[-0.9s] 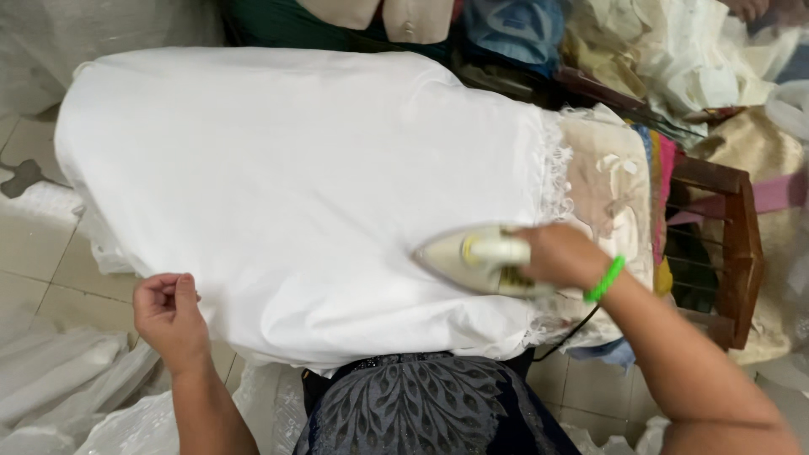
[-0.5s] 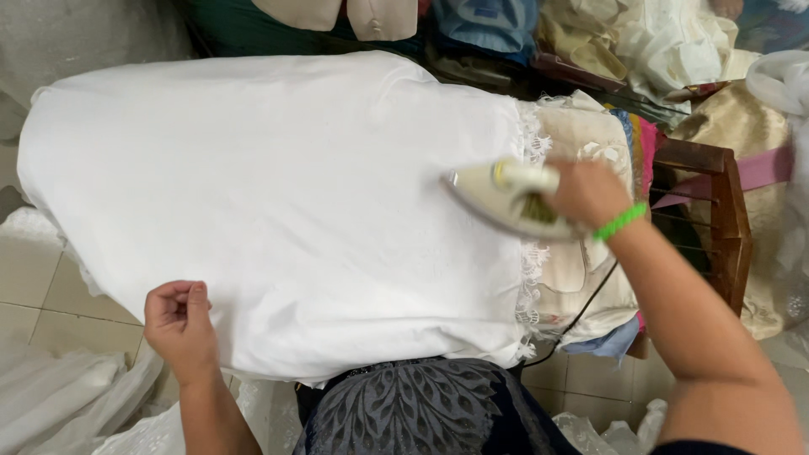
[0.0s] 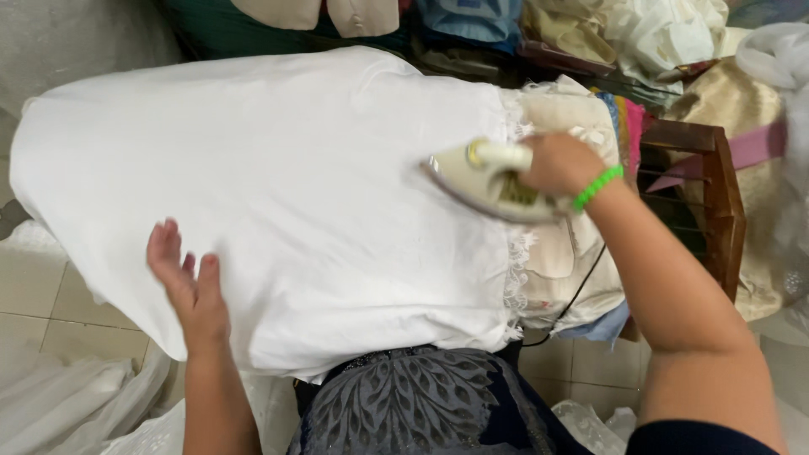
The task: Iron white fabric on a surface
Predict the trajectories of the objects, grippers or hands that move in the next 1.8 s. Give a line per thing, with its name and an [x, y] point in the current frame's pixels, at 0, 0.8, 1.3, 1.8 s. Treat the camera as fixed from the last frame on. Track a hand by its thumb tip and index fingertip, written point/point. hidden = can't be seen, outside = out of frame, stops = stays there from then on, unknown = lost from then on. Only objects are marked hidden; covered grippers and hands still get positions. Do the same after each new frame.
cream clothes iron: [497, 181] [693, 212] [697, 202] hidden
white lace-trimmed fabric: [272, 205] [278, 220] [211, 231] [194, 246]
left hand: [211, 259]/[166, 234] [497, 238]/[500, 181] [9, 121]/[1, 102] [230, 199]/[133, 159]
right hand: [528, 181]/[521, 171] [703, 213]/[727, 222] [705, 197]/[740, 200] unknown

